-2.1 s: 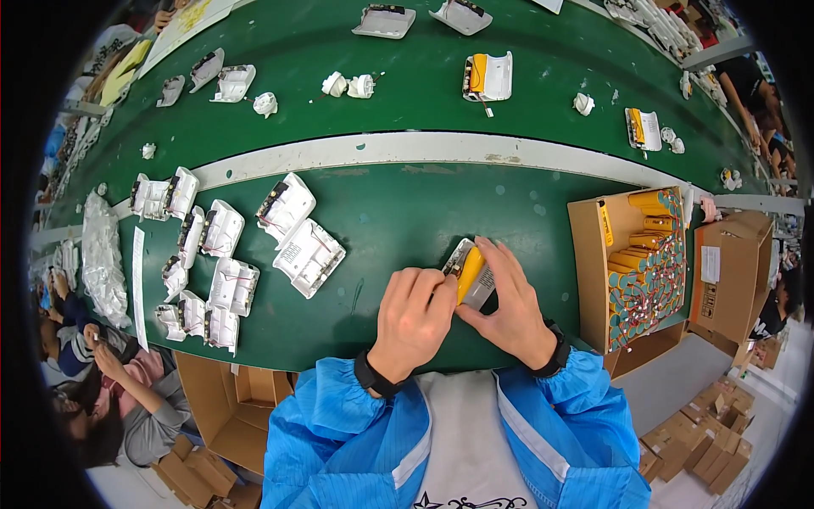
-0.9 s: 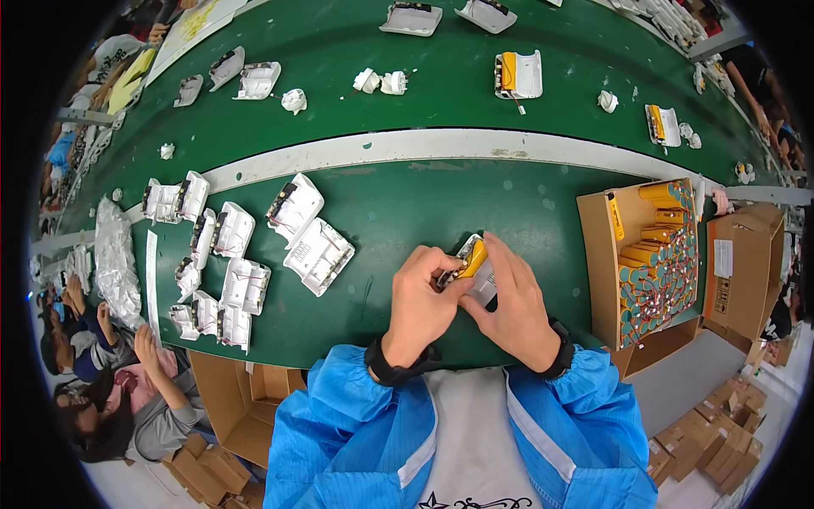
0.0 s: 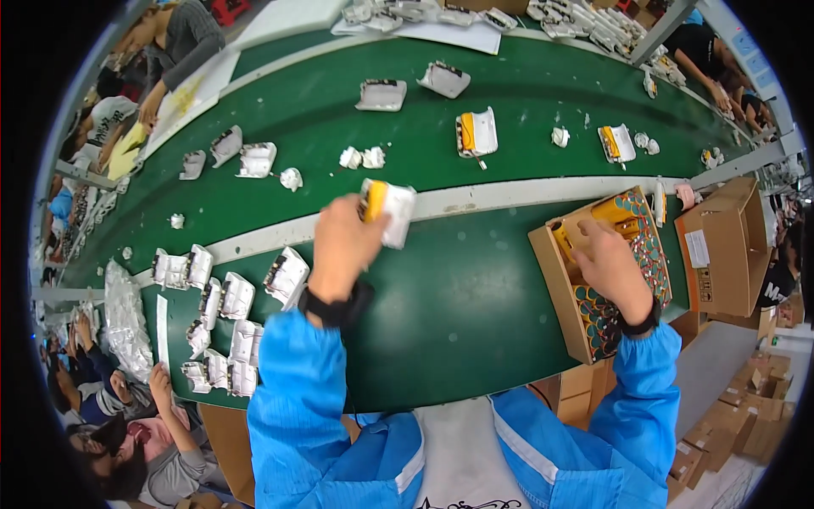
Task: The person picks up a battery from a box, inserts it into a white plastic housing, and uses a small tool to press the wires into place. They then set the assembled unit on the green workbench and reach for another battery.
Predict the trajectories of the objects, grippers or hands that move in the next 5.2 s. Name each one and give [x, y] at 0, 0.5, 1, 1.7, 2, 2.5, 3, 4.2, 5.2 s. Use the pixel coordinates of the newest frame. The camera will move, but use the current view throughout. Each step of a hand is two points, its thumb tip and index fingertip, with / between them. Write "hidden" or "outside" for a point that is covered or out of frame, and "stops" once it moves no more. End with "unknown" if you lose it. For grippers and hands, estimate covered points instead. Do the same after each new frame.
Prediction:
white plastic housing: [388, 213] [287, 182] stops
yellow cylindrical battery: [375, 202] [286, 177] stops
white plastic housing: [382, 95] [382, 95] [441, 116] [402, 299] [402, 299] [418, 313] [420, 309] [425, 308] [419, 303]
yellow cylindrical battery: hidden [617, 276] [532, 333] [466, 342] [458, 345] [455, 336] [452, 346] [458, 347] [436, 298]
left hand: [379, 219]/[360, 213] [335, 130]/[324, 113] [431, 148]/[435, 140] [423, 335]/[422, 326] [425, 326]/[425, 320] [418, 318]/[415, 289] [421, 320]/[410, 292] [433, 322]/[409, 305] [423, 333]/[406, 306]
right hand: [576, 253]/[577, 238] [612, 272]/[609, 264] [543, 313]/[528, 326] [447, 320]/[441, 337] [441, 331]/[433, 329] [445, 319]/[440, 316] [431, 309]/[427, 306] [446, 326]/[460, 330] [427, 332]/[415, 322]

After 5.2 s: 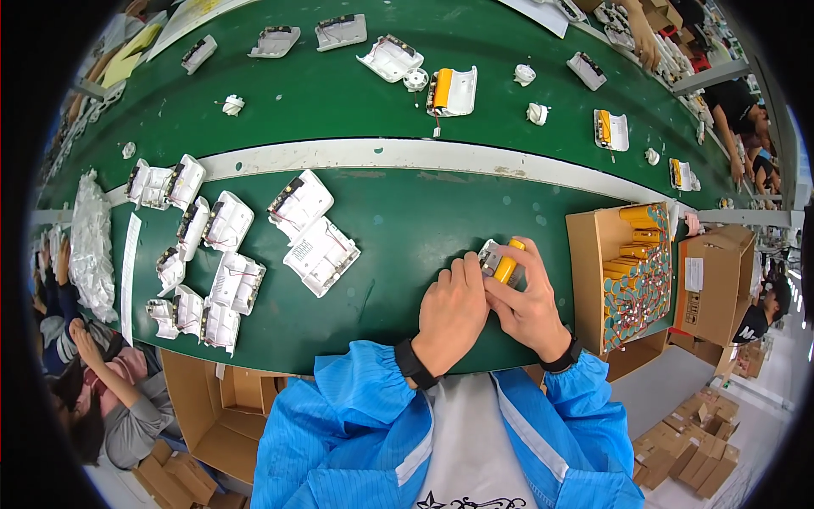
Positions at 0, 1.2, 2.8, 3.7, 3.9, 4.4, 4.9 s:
white plastic housing: [500, 263] [484, 274] [499, 272] [498, 276] [499, 279] [492, 291] [490, 310]
yellow cylindrical battery: [509, 261] [481, 269] [489, 267] [491, 261] [492, 265] [483, 286] [489, 301]
left hand: [477, 294]/[468, 262] [472, 291]/[468, 255] [460, 294]/[463, 285] [450, 289]/[461, 275] [452, 296]/[464, 281] [454, 294]/[455, 284] [470, 326]/[465, 292]
right hand: [488, 294]/[483, 283] [477, 303]/[486, 247] [476, 298]/[492, 248] [477, 286]/[485, 264] [474, 283]/[483, 264] [474, 297]/[481, 269] [477, 302]/[483, 293]

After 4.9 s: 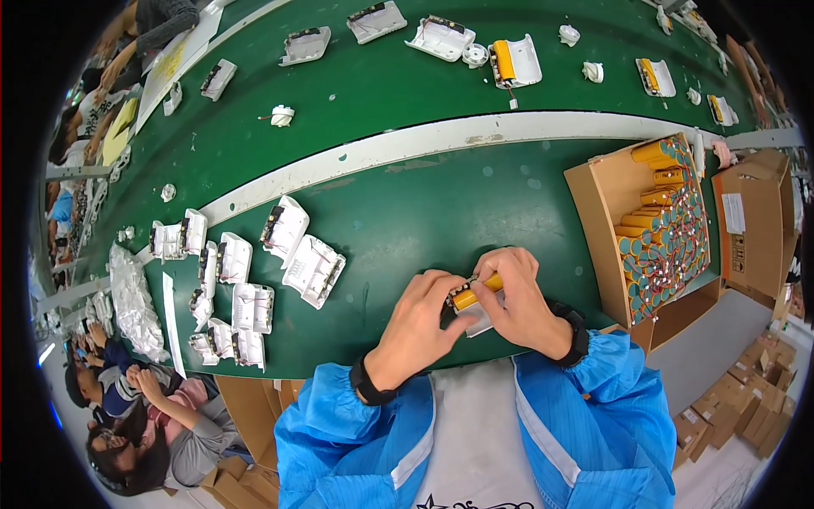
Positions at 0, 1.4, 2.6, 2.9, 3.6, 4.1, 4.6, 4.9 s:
white plastic housing: [476, 304] [362, 77] [337, 67] stops
yellow cylindrical battery: [477, 293] [349, 70] [323, 65] stops
white plastic housing: [443, 38] [443, 38] [443, 38] [443, 38] [443, 38] [443, 38] [434, 253] [426, 257]
yellow cylindrical battery: hidden hidden [490, 337] [463, 329] [485, 326] [475, 316] [465, 305] [458, 298]
left hand: [475, 314]/[464, 279] [366, 90]/[328, 74] [479, 313]/[487, 283] [467, 314]/[488, 304] [451, 269]/[460, 266] [466, 276]/[464, 241] [451, 270]/[428, 209] [446, 258]/[429, 223]
right hand: [481, 287]/[484, 277] [620, 224]/[630, 214] [498, 357]/[552, 347] [480, 357]/[492, 336] [493, 293]/[479, 311] [489, 284]/[477, 280] [489, 267]/[479, 269] [455, 249]/[455, 247]

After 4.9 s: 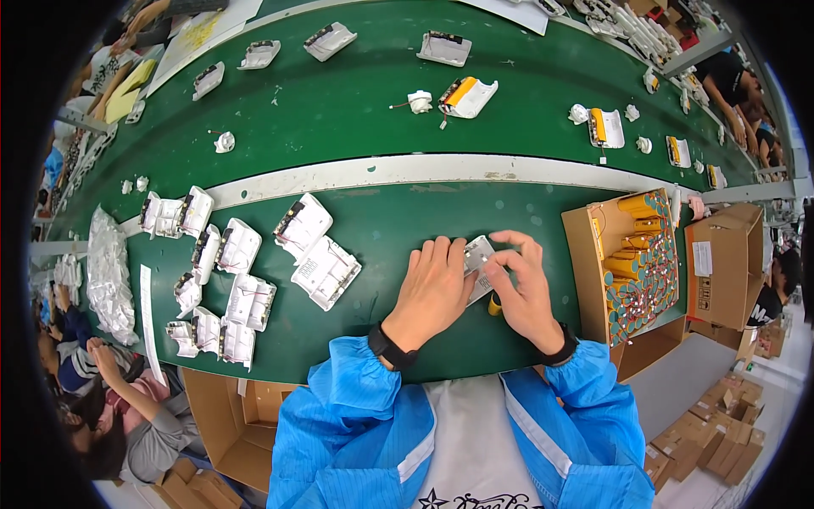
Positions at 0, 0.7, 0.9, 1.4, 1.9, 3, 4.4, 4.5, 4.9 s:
white plastic housing: [476, 267] [481, 262] [481, 263] [483, 265] [491, 268] [492, 268] [467, 291] stops
yellow cylindrical battery: [496, 304] [499, 306] [499, 306] [499, 306] [499, 306] [495, 270] [466, 283] stops
left hand: [473, 278]/[463, 246] [473, 277]/[465, 245] [473, 277]/[465, 246] [472, 277]/[465, 254] [483, 284]/[468, 261] [479, 286]/[468, 275] [449, 314]/[444, 282] [457, 309]/[448, 286] [460, 302]/[446, 291]
right hand: [489, 267]/[487, 266] [480, 266]/[477, 262] [480, 267]/[477, 263] [477, 266]/[474, 263] [512, 262]/[510, 257] [489, 297]/[496, 255] [462, 313]/[483, 261] [462, 312]/[483, 260] [466, 315]/[472, 267]

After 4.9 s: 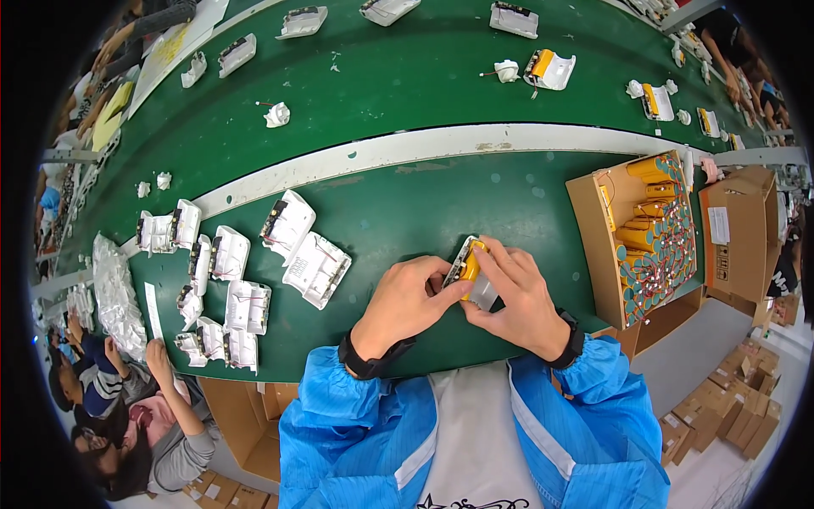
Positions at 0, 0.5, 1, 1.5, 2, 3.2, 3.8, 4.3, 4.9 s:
white plastic housing: [473, 274] [470, 279] [470, 280] [473, 275] [489, 280] [500, 278] [443, 126] [443, 100] [445, 57]
yellow cylindrical battery: [471, 265] [473, 272] [474, 272] [475, 265] [476, 269] [487, 276] [428, 116] [430, 91] [434, 49]
white plastic housing: [389, 9] [389, 9] [389, 9] [389, 9] [389, 9] [389, 9] [389, 9] outside [516, 164]
left hand: [466, 286]/[450, 274] [463, 308]/[463, 260] [456, 304]/[460, 257] [466, 286]/[450, 268] [463, 288]/[451, 264] [479, 308]/[451, 251] [425, 155]/[390, 112] [471, 32]/[457, 11] [478, 195]/[477, 180]
right hand: [474, 298]/[476, 248] [477, 302]/[475, 261] [473, 298]/[476, 254] [471, 300]/[485, 245] [543, 305]/[549, 262] [508, 328]/[525, 263] [583, 212]/[590, 197] [579, 218]/[580, 206] [617, 305]/[583, 316]

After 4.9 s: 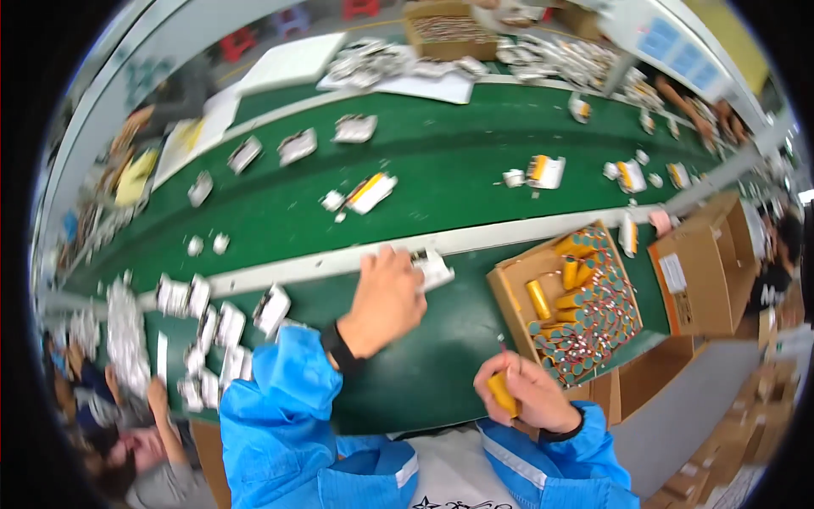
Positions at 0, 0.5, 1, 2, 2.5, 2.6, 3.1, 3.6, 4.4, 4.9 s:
white plastic housing: [429, 270] [400, 321] [400, 321] [400, 321] [411, 325] [412, 328] [410, 327] [411, 328] [413, 329] [416, 332]
yellow cylindrical battery: [504, 394] hidden hidden hidden [410, 378] [404, 366] [412, 368] [407, 374] stops
left hand: [416, 293]/[414, 283] [417, 391]/[417, 389] [406, 384]/[407, 384] [402, 365]/[396, 361] [405, 334]/[392, 316] [406, 340]/[393, 324] [406, 343]/[390, 311] [407, 346]/[393, 316] [407, 352]/[398, 322] [407, 352]/[396, 331]
right hand: [507, 366]/[481, 377] [420, 416]/[428, 425] [400, 407]/[402, 411] [407, 371]/[408, 367] [416, 341]/[417, 348] [418, 336]/[418, 343] [408, 333]/[406, 333] [407, 330]/[407, 330] [411, 333]/[409, 332] [418, 336]/[422, 334]

